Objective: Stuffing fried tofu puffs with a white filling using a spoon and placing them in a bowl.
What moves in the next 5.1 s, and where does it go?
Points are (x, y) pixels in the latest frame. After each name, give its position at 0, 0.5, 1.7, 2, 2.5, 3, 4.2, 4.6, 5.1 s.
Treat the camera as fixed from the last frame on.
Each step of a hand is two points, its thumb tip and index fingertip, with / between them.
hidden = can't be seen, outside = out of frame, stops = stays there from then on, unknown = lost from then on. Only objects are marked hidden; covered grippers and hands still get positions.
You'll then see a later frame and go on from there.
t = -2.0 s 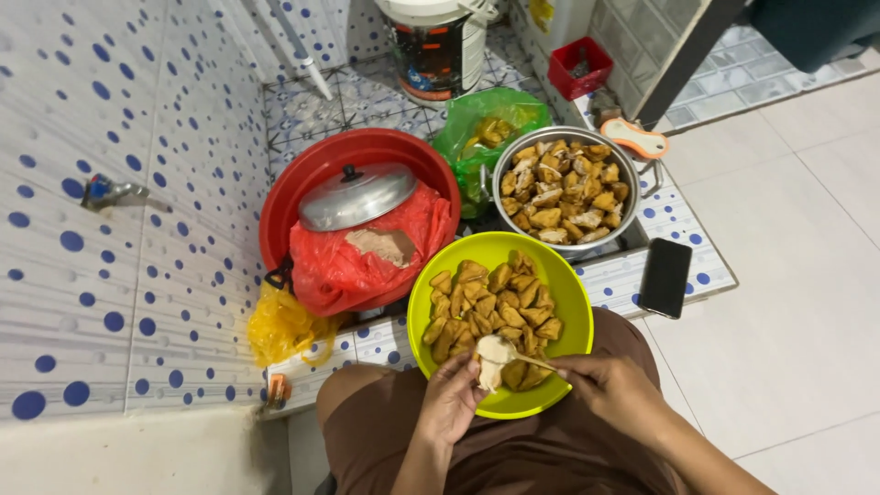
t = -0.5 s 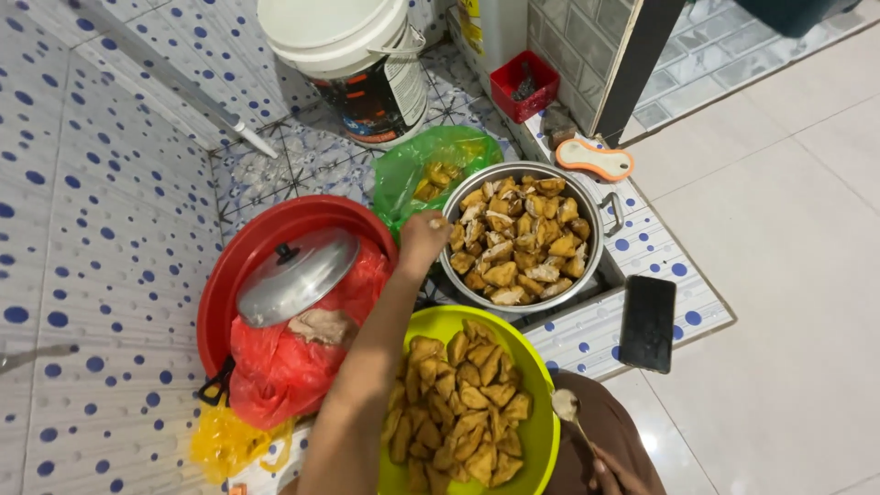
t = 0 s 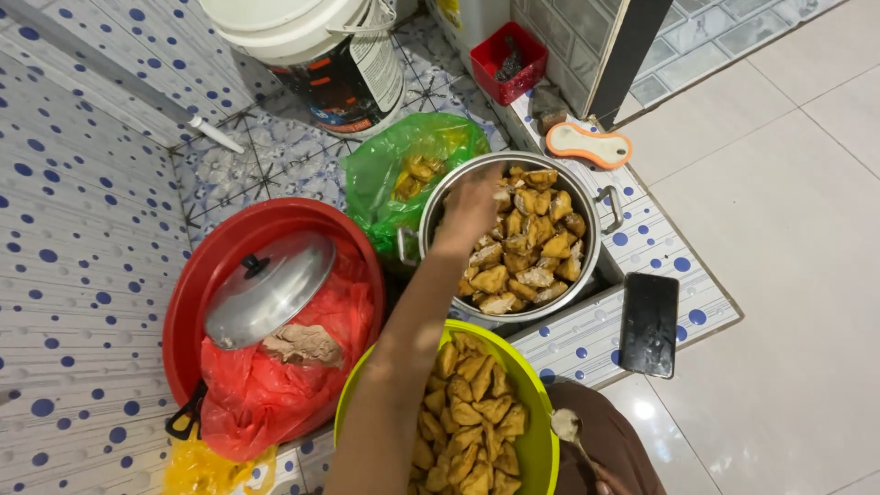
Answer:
metal spoon: (571, 422) (572, 427) hidden hidden (393, 461) (440, 439) (396, 443) (366, 427) (322, 400)
fried tofu puff: hidden hidden hidden hidden (435, 485) outside outside (395, 486) (348, 468)
left hand: (489, 208)/(499, 166) (419, 318)/(421, 294) (457, 430)/(442, 412) (434, 431)/(419, 410) outside/(431, 461) outside outside (383, 493)/(386, 479) (339, 478)/(342, 460)

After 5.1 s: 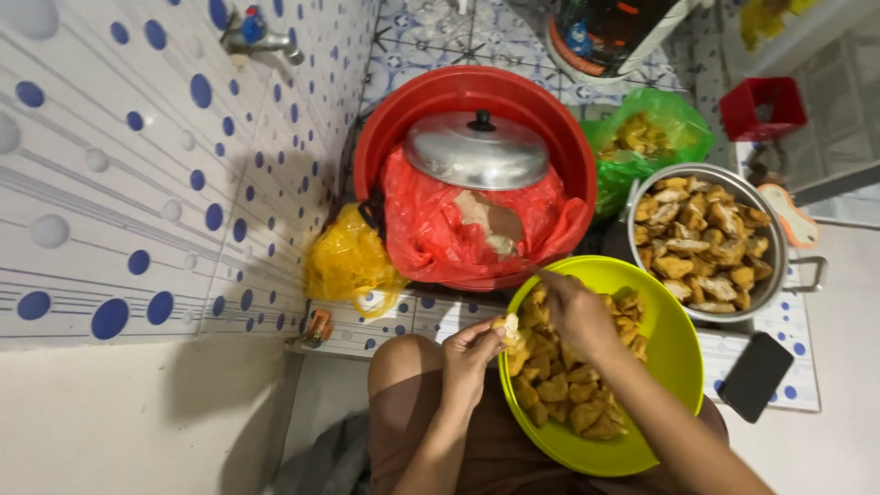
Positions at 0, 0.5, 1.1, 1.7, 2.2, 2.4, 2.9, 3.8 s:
metal spoon: (524, 264) (479, 206) (482, 205) (496, 222) (556, 279) (554, 337) (567, 365) (590, 398)
fried tofu puff: (507, 330) (500, 326) (499, 323) (498, 321) (501, 325) (512, 340) (548, 366) (558, 379)
left hand: (499, 334)/(500, 321) (491, 331)/(491, 318) (493, 328)/(494, 316) (492, 328)/(491, 313) (490, 330)/(492, 321) (500, 340)/(505, 331) (532, 363)/(535, 355) (535, 371)/(544, 367)
right hand: (553, 295)/(538, 270) (509, 227)/(513, 223) (506, 219)/(503, 205) (531, 224)/(536, 225) (604, 309)/(592, 302) (600, 377)/(588, 364) (596, 424)/(586, 402) (631, 467)/(620, 431)

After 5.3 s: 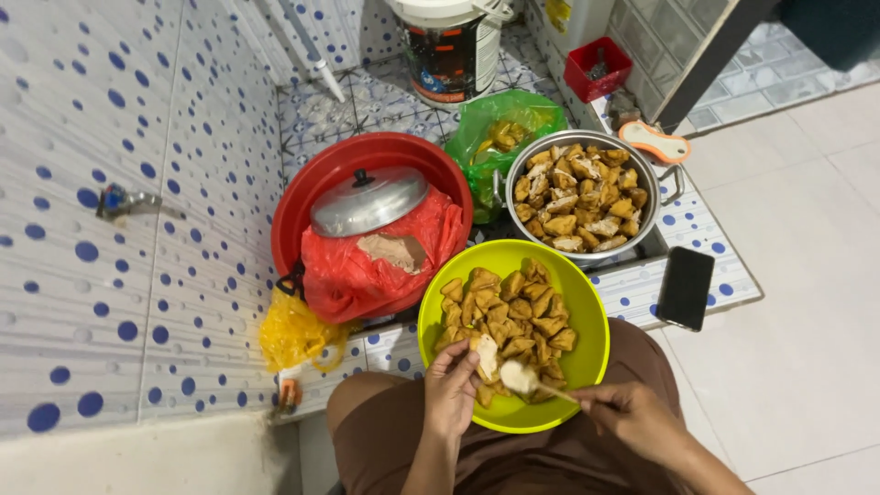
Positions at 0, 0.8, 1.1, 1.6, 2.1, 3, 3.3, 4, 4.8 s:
metal spoon: (533, 384) (580, 344) (604, 340) (596, 345) (611, 349) (628, 322) (591, 317) (546, 337) (532, 342)
fried tofu puff: (484, 356) (506, 367) (517, 327) (531, 202) (542, 179) hidden hidden hidden hidden
fried tofu puff: hidden hidden hidden hidden hidden (497, 274) (531, 352) (538, 383) (533, 390)
left hand: (472, 359)/(470, 345) (494, 360)/(506, 354) (508, 306)/(517, 315) (527, 207)/(520, 203) (542, 189)/(537, 174) (496, 283)/(497, 269) (518, 353)/(527, 329) (533, 404)/(526, 374) (521, 399)/(520, 372)
right hand: (590, 409)/(569, 404) (631, 391)/(613, 371) (630, 390)/(622, 373) (622, 395)/(617, 376) (634, 398)/(629, 379) (629, 367)/(613, 367) (575, 377)/(578, 360) (546, 399)/(546, 391) (550, 400)/(544, 391)

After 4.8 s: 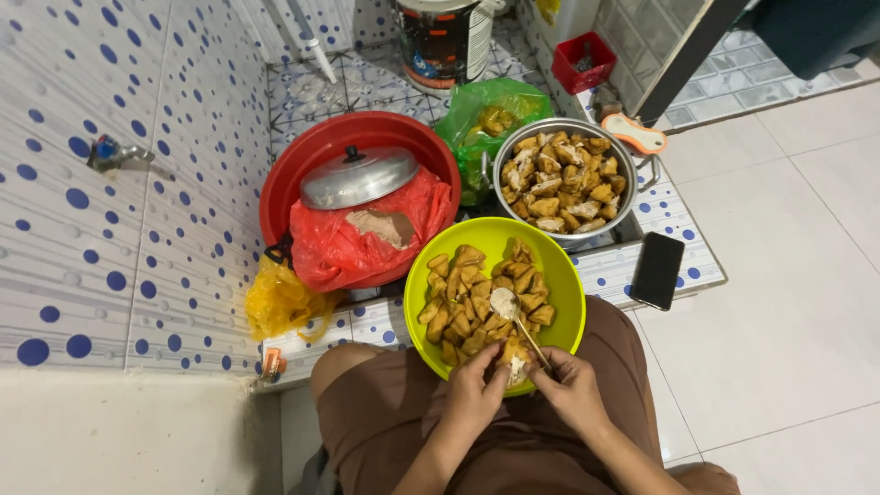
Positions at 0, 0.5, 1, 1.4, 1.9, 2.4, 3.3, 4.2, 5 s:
metal spoon: (514, 316) (495, 307) (473, 295) (412, 238) (385, 223) (384, 226) (442, 262) (475, 343) (504, 347)
fried tofu puff: (514, 362) (498, 355) (473, 347) (439, 327) (434, 324) (429, 323) (429, 322) (451, 341) (443, 331)
left hand: (502, 370)/(502, 345) (486, 358)/(489, 333) (459, 351)/(467, 332) (433, 335)/(428, 314) (430, 336)/(425, 309) (424, 336)/(421, 310) (417, 331)/(419, 312) (431, 344)/(443, 325) (434, 342)/(426, 311)
right hand: (530, 372)/(525, 363) (518, 359)/(513, 355) (495, 345)/(495, 337) (452, 255)/(441, 244) (407, 228)/(404, 220) (410, 234)/(396, 221) (485, 268)/(476, 266) (530, 378)/(503, 354) (553, 383)/(540, 366)

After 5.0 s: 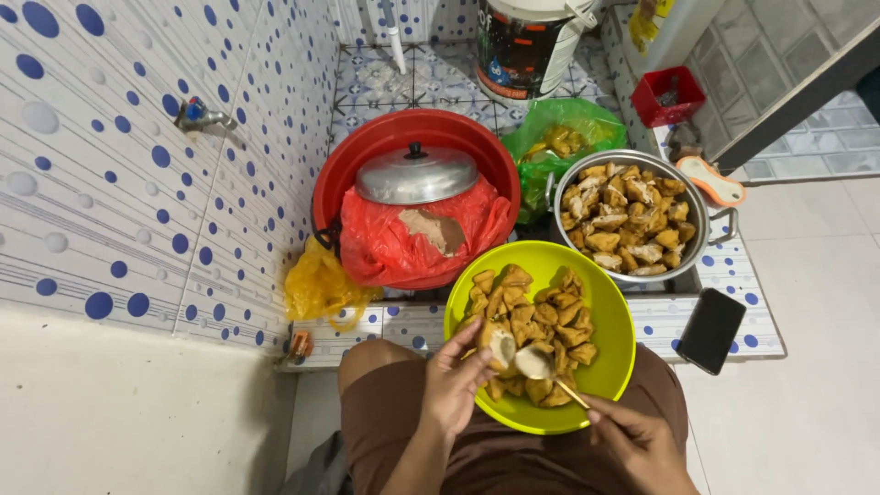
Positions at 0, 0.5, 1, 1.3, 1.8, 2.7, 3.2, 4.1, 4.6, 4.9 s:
metal spoon: (549, 374) (549, 387) (552, 389) (548, 376) (528, 290) (443, 223) (439, 224) (539, 318) (525, 358) (539, 380)
fried tofu puff: (496, 346) (498, 351) (517, 373) (508, 370) (503, 372) (498, 365) (495, 366) (477, 342) (502, 352) (501, 357)
left hand: (487, 356)/(480, 322) (492, 360)/(487, 327) (506, 372)/(505, 343) (499, 370)/(501, 343) (490, 373)/(496, 354) (484, 368)/(491, 342) (482, 368)/(490, 343) (467, 340)/(472, 326) (486, 345)/(496, 340) (479, 346)/(494, 344)
right hand: (596, 422)/(583, 401) (601, 431)/(581, 412) (612, 429)/(592, 411) (611, 421)/(591, 395) (583, 328)/(566, 294) (462, 232)/(460, 224) (471, 238)/(476, 234) (589, 343)/(575, 337) (576, 403)/(561, 376) (595, 433)/(573, 400)

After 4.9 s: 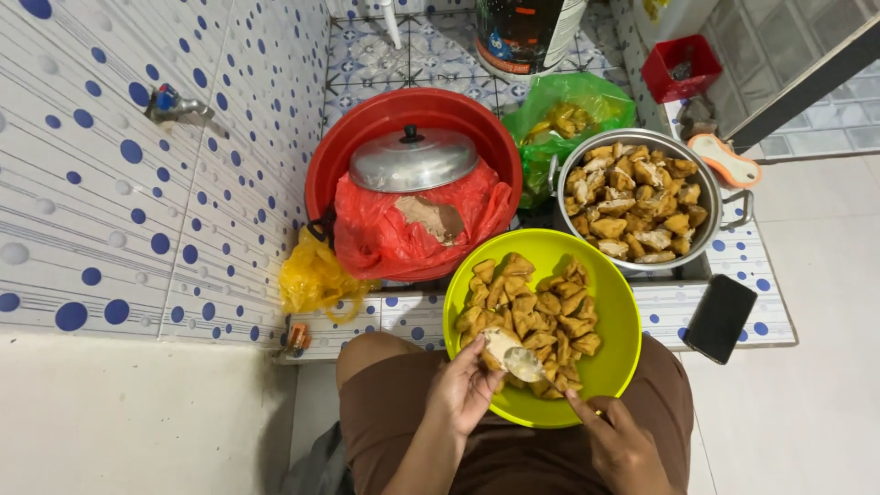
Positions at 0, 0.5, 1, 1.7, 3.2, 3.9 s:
metal spoon: (536, 373) (553, 365) (561, 385) (615, 348) (764, 324) (724, 367)
fried tofu puff: (498, 349) (513, 353) (506, 356) (516, 363) (610, 179) hidden
left hand: (475, 339)/(491, 336) (509, 353)/(506, 320) (497, 357)/(495, 327) (504, 353)/(523, 354) (607, 187)/(607, 142) (593, 225)/(605, 199)
right hand: (593, 427)/(571, 394) (603, 416)/(589, 394) (616, 434)/(599, 414) (653, 406)/(645, 382) (746, 352)/(735, 349) (694, 395)/(676, 392)

